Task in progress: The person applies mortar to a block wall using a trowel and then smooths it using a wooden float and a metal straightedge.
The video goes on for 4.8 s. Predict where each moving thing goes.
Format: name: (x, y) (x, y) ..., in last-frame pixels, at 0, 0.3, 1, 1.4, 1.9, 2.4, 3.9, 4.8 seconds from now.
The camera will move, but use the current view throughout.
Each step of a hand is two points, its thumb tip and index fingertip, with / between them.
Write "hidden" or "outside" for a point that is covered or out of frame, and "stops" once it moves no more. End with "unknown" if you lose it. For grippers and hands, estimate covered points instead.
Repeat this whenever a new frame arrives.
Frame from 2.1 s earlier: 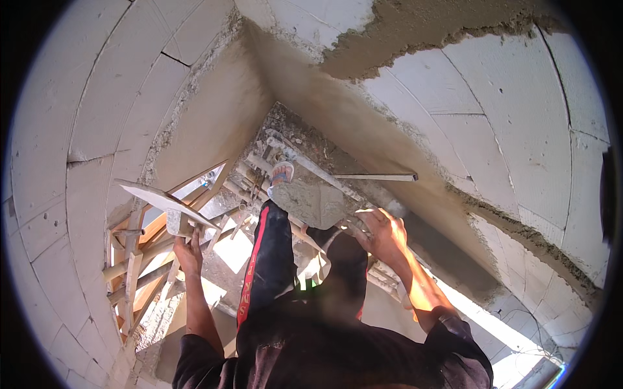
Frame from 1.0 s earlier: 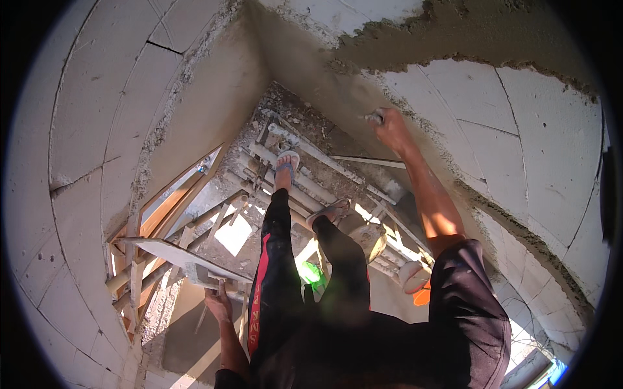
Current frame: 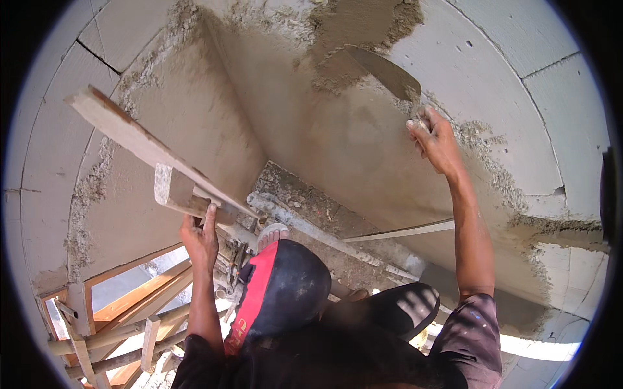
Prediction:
wooden float: (170, 167) (262, 64) (312, 41) (343, 30) (334, 23) (336, 39) (353, 25) (377, 36)
pointed metal trowel: (391, 80) (489, 166) (473, 259) (476, 258) (480, 269) (483, 279) (479, 269) (479, 267)
left hand: (213, 206)/(206, 202) (280, 129)/(268, 120) unknown
right hand: (412, 125)/(417, 121) (481, 219)/(484, 214) (454, 289)/(455, 289) (452, 287)/(453, 288) (453, 297)/(453, 297) (459, 304)/(461, 300) (463, 300)/(456, 295) (465, 296)/(457, 292)

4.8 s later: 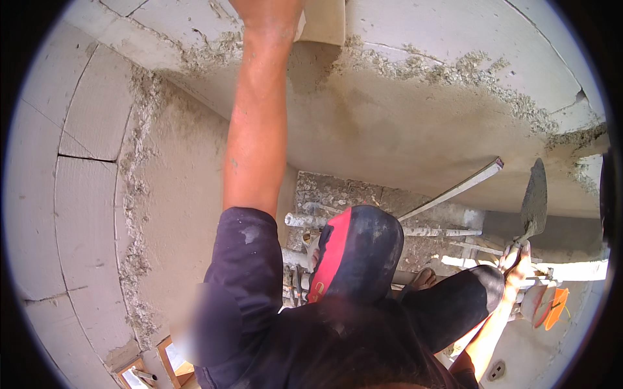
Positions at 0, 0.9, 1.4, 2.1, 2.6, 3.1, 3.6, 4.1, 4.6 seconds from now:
wooden float: (316, 18) outside outside (481, 69) (424, 40) (109, 244) outside (182, 382) (172, 380)
pointed metal trowel: (532, 207) (529, 197) (536, 306) (460, 329) (477, 320) (561, 209) hidden outside hidden
right hand: (527, 244)/(518, 242) (519, 236)/(513, 234) (523, 337)/(521, 341) (457, 343)/(459, 344) (472, 342)/(479, 340) unknown

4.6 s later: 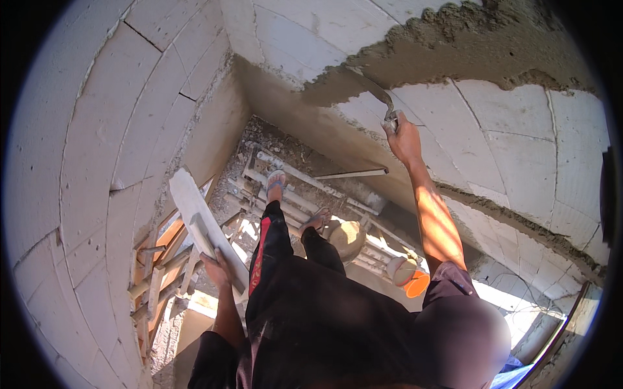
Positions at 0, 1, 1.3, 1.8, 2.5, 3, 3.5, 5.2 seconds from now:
wooden float: (206, 231) (328, 67) (328, 65) (359, 7) (325, 62) (460, 30) hidden (284, 196)
pointed metal trowel: (378, 94) (388, 172) (388, 179) (385, 171) (379, 164) (389, 177) (430, 222) (525, 377)
left hand: (216, 248)/(206, 250) (323, 105)/(312, 96) (325, 91)/(313, 83) outside (319, 87)/(308, 80) (455, 47)/(433, 26) (326, 220)/(171, 40) (279, 216)/(268, 209)
right hand: (385, 126)/(394, 119) (372, 194)/(374, 193) (364, 194)/(365, 192) (365, 189)/(364, 185) (357, 185)/(359, 182) (376, 197)/(375, 197) (414, 254)/(415, 254) outside

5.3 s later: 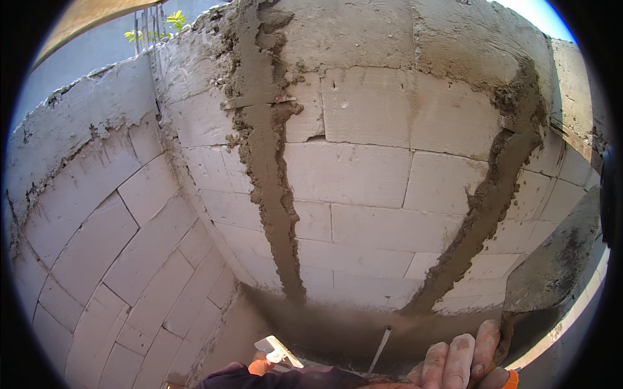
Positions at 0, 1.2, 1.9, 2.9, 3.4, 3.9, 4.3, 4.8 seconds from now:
wooden float: (278, 352) (271, 332) (245, 326) (248, 358) (238, 355) (243, 345) (260, 357) (329, 354)
pointed metal trowel: (549, 275) (468, 378) outside outside outside stops
left hand: (276, 365)/(269, 363) (266, 340)/(264, 336) (246, 339)/(242, 337) (275, 347)/(266, 355) (272, 349)/(257, 353) (263, 336)/(254, 341) (273, 357)/(263, 349) (346, 364)/(345, 350)
right hand: (510, 385)/(479, 372) (420, 361)/(424, 358) outside outside outside outside outside outside

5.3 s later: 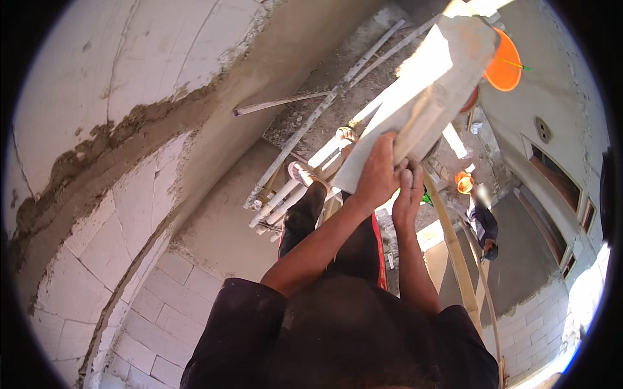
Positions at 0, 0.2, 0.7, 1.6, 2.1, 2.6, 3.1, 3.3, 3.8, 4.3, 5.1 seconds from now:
wooden float: (419, 102) (439, 149) (433, 130) (352, 182) (352, 182) (433, 130) (449, 129) (340, 101) (245, 97) (205, 113) (203, 132)
long metal straightedge: (282, 101) (282, 101) (282, 101) (265, 104) (218, 102) (221, 151) (209, 167) (204, 182) (228, 227) (226, 226) (219, 222)
left hand: (405, 160)/(395, 137) (433, 188)/(438, 161) (280, 137)/(277, 138) (258, 110)/(248, 117) (255, 132)/(227, 127) (212, 153)/(203, 152) (216, 165)/(213, 167) (215, 175)/(211, 176) (225, 223)/(221, 226) (227, 216)/(223, 218) (226, 210)/(222, 211)
right hand: (406, 171)/(407, 158) (445, 157)/(443, 154) (458, 121)/(455, 125) (281, 112)/(278, 92) (232, 139)/(231, 120) (452, 105)/(470, 113) (451, 136)/(465, 138) (359, 88)/(370, 80) (263, 92)/(264, 82) (233, 100)/(236, 86) (228, 99)/(233, 84)

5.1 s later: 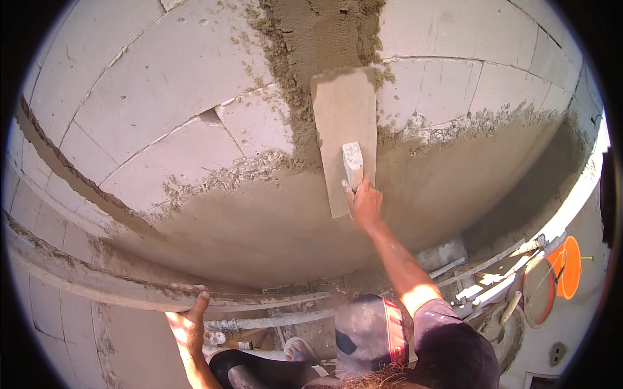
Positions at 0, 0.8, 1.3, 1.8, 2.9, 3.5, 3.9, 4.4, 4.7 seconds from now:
wooden float: (347, 141) (326, 75) (355, 165) outside (506, 357) (540, 363) stops
long metal straightedge: (170, 297) (165, 288) (173, 280) (184, 237) (257, 196) (373, 59) (370, 15) outside outside
left hand: (202, 297)/(194, 290) (203, 288)/(194, 281) (214, 280)/(204, 274) (245, 266)/(235, 258) (300, 219)/(286, 220) (416, 30)/(380, 25) (229, 2)/(220, 8) (352, 194)/(376, 193) (362, 188)/(370, 185)
right hand: (344, 185)/(363, 177) (325, 98)/(354, 93) (352, 199)/(369, 192) outside (526, 337)/(525, 347) (370, 238)/(391, 198) (360, 146)/(388, 129) (347, 45)/(382, 29) (352, 86)/(383, 73)

